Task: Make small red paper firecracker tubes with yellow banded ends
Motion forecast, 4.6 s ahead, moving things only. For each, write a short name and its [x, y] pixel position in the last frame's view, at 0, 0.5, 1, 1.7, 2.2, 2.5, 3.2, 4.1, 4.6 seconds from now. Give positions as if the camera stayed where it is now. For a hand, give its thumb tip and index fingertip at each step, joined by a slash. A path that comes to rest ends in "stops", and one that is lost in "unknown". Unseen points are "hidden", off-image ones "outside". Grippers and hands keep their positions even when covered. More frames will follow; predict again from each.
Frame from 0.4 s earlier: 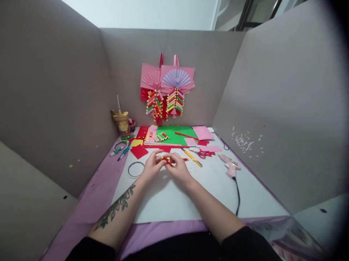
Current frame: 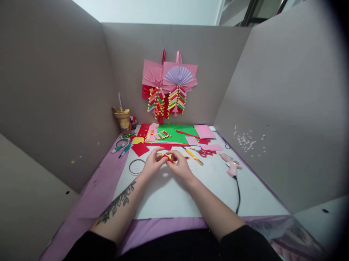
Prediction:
red paper tube with yellow ends: [166, 156] [167, 159] [164, 156] [167, 158] [166, 160] [165, 160] [165, 160] [168, 163] [168, 168]
left hand: [167, 158]/[164, 150] [167, 160]/[165, 157] [165, 157]/[164, 156] [168, 161]/[168, 159] [167, 161]/[168, 161] [166, 162]/[167, 163] [166, 162]/[168, 163] [167, 158]/[170, 161] [170, 164]/[170, 168]

